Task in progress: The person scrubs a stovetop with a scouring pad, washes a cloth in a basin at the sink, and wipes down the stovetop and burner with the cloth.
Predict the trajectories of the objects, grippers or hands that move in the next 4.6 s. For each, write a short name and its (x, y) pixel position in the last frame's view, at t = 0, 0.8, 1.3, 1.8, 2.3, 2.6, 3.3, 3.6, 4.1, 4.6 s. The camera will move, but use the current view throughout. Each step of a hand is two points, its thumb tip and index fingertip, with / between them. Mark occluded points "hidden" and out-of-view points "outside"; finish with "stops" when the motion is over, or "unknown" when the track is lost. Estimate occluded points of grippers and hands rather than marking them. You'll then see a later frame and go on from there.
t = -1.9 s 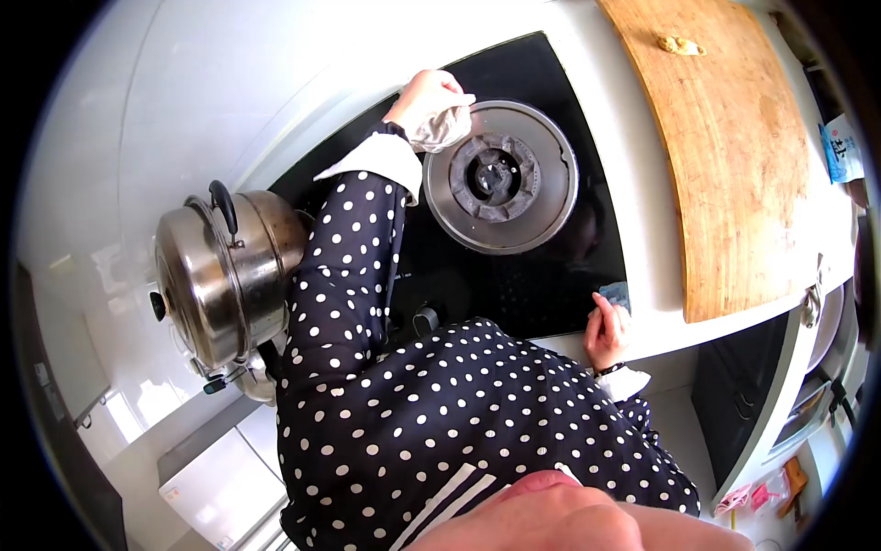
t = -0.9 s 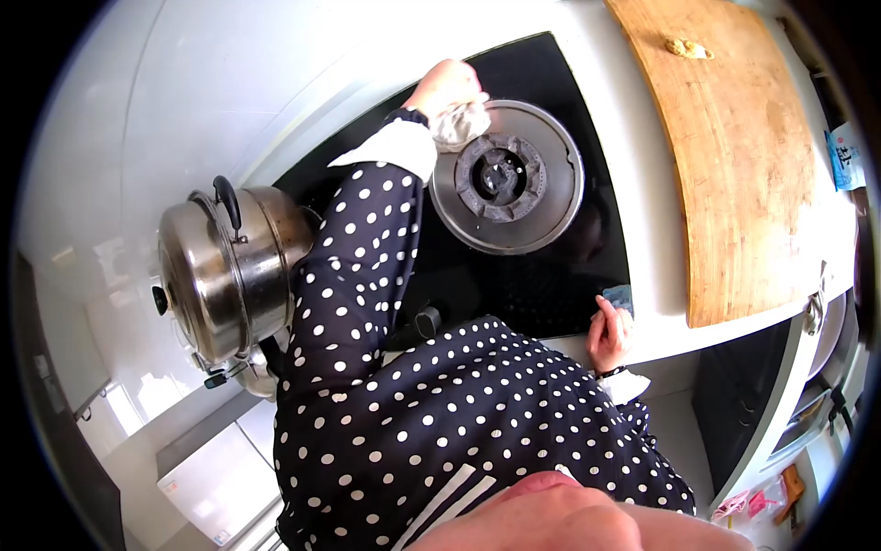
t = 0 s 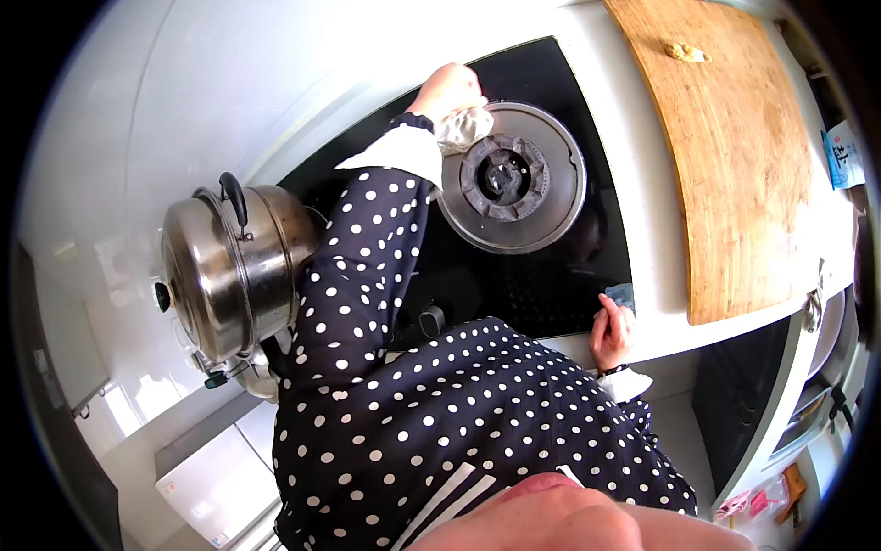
crumpled beige cloth: (464, 128) (473, 125) (452, 134) (456, 133) (443, 143) (435, 145) (429, 165) (437, 158) (443, 147) (466, 127)
left hand: (485, 100)/(476, 98) (488, 102)/(480, 100) (464, 108)/(458, 104) (469, 103)/(463, 99) (457, 114)/(447, 112) (452, 119)/(441, 116) (438, 139)/(431, 138) (444, 130)/(436, 129) (452, 117)/(446, 113) (470, 105)/(468, 100)

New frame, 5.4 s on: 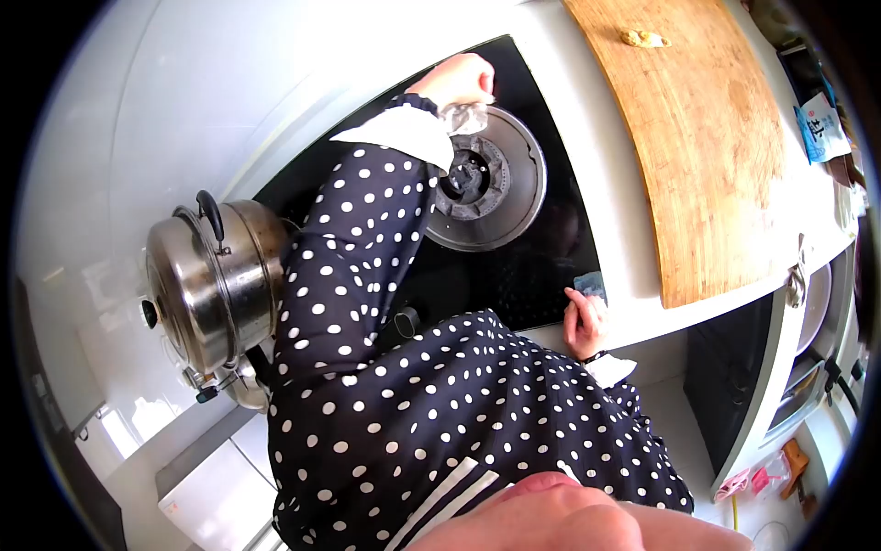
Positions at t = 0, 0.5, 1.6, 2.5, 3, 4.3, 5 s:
crumpled beige cloth: (465, 118) (447, 122) (464, 120) (465, 122) (454, 119) (465, 120) (498, 128)
left hand: (486, 98)/(481, 92) (471, 96)/(466, 91) (486, 99)/(482, 94) (489, 98)/(485, 94) (464, 95)/(464, 92) (492, 101)/(487, 93) (526, 121)/(520, 110)

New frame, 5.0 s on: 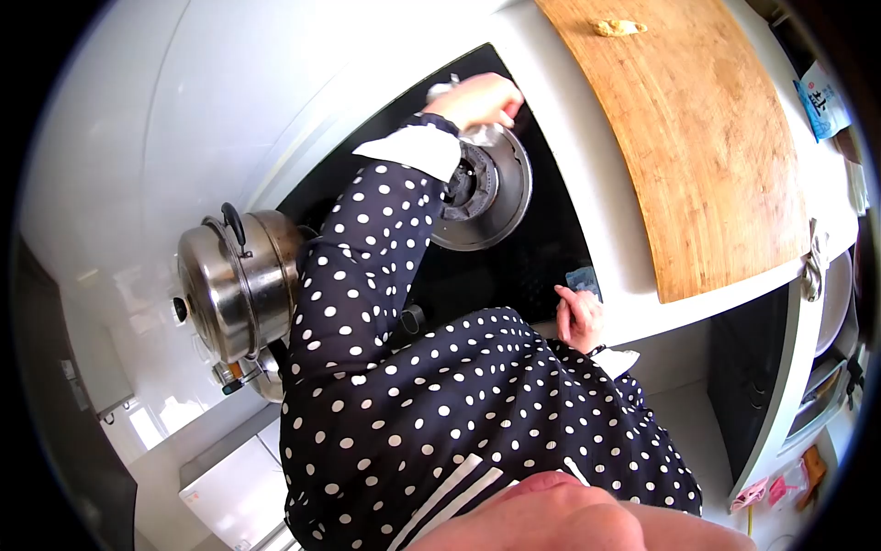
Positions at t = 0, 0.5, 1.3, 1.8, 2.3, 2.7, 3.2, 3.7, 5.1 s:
crumpled beige cloth: (482, 134) (469, 126) (429, 109) (485, 112) (515, 144) (468, 106) (528, 142) stops
left hand: (508, 124)/(500, 115) (481, 111)/(478, 105) (418, 92)/(422, 77) (449, 324)/(455, 327) (467, 304)/(471, 302) (480, 304)/(482, 304) (472, 289)/(476, 285) (485, 285)/(487, 281) (475, 282)/(479, 277)
right hand: (565, 299)/(561, 290) (567, 299)/(563, 291) (431, 110)/(424, 72) (506, 120)/(494, 118) (531, 164)/(519, 156) (477, 108)/(474, 105) (524, 138)/(530, 131) (518, 126)/(520, 121) (509, 118)/(517, 115)

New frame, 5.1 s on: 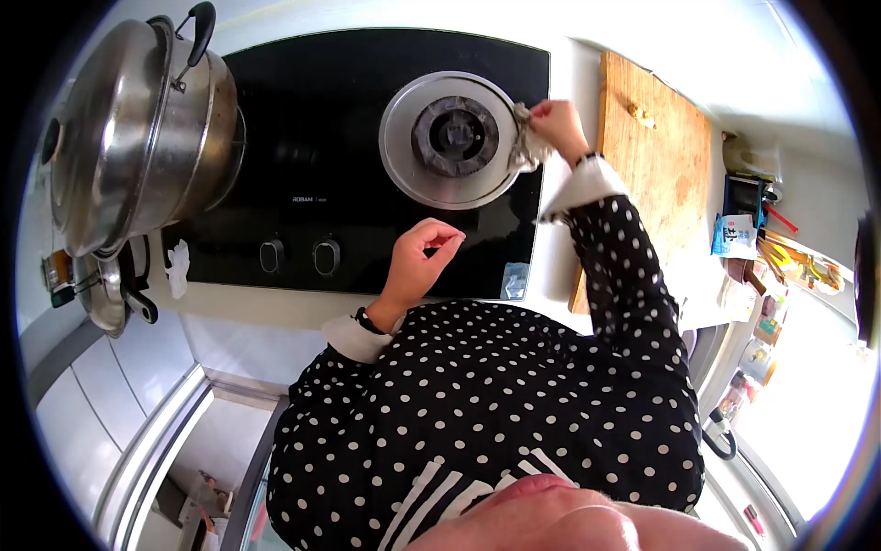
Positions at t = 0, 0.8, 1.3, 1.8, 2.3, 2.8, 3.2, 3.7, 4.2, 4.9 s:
crumpled beige cloth: (527, 142) (522, 137) (508, 85) (498, 72) (526, 92) (519, 102) (521, 121) (472, 242) (496, 236) (500, 239)
left hand: (455, 241)/(459, 238) (441, 248)/(444, 245) (418, 245)/(423, 241) (400, 235)/(405, 233) (417, 245)/(422, 243) (434, 257)/(436, 254) (439, 279)/(443, 276) (431, 292)/(434, 288) (499, 272)/(505, 238) (500, 272)/(508, 235)
right hand: (527, 116)/(530, 118) (527, 111)/(522, 109) (515, 95)/(506, 71) (506, 83)/(496, 59) (530, 105)/(543, 79) (523, 118)/(530, 89) (526, 138)/(528, 110) (482, 246)/(485, 240) (523, 175)/(519, 186) (528, 150)/(529, 161)

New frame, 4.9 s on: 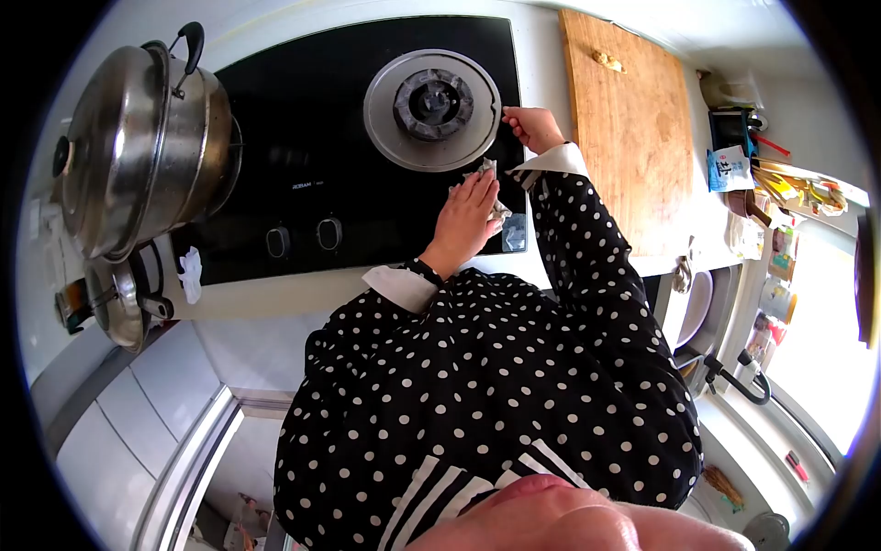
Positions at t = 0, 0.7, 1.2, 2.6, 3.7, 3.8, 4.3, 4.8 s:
crumpled beige cloth: (490, 190) (489, 188) (490, 187) (482, 221) (491, 160) (484, 175) (478, 210) (478, 210)
left hand: (497, 222)/(497, 184) (496, 221)/(497, 183) (495, 223)/(496, 183) (484, 230)/(480, 210) (480, 194)/(490, 169) (474, 211)/(482, 190) (479, 238)/(476, 198) (474, 239)/(474, 196)
right hand: (504, 107)/(506, 116) (501, 99)/(503, 105) (502, 121)/(501, 127) (557, 296)/(562, 310) (490, 192)/(492, 176) (483, 208)/(485, 190) (496, 146)/(491, 160) (494, 145)/(489, 154)

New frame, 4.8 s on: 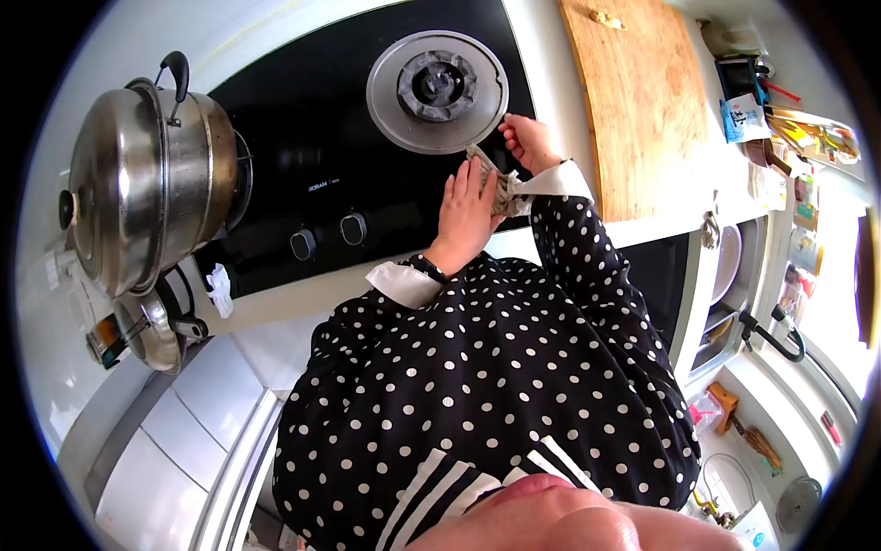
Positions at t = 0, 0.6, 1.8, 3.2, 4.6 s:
crumpled beige cloth: (500, 186) (493, 191) (487, 198) (511, 93) (436, 204)
left hand: (499, 215)/(493, 172) (487, 223)/(484, 180) (478, 227)/(476, 184) (437, 242)/(428, 216) (421, 179)/(407, 175)
right hand: (506, 119)/(502, 128) (504, 121)/(501, 129) (499, 128)/(497, 135) (522, 109)/(517, 93) (441, 160)/(455, 170)

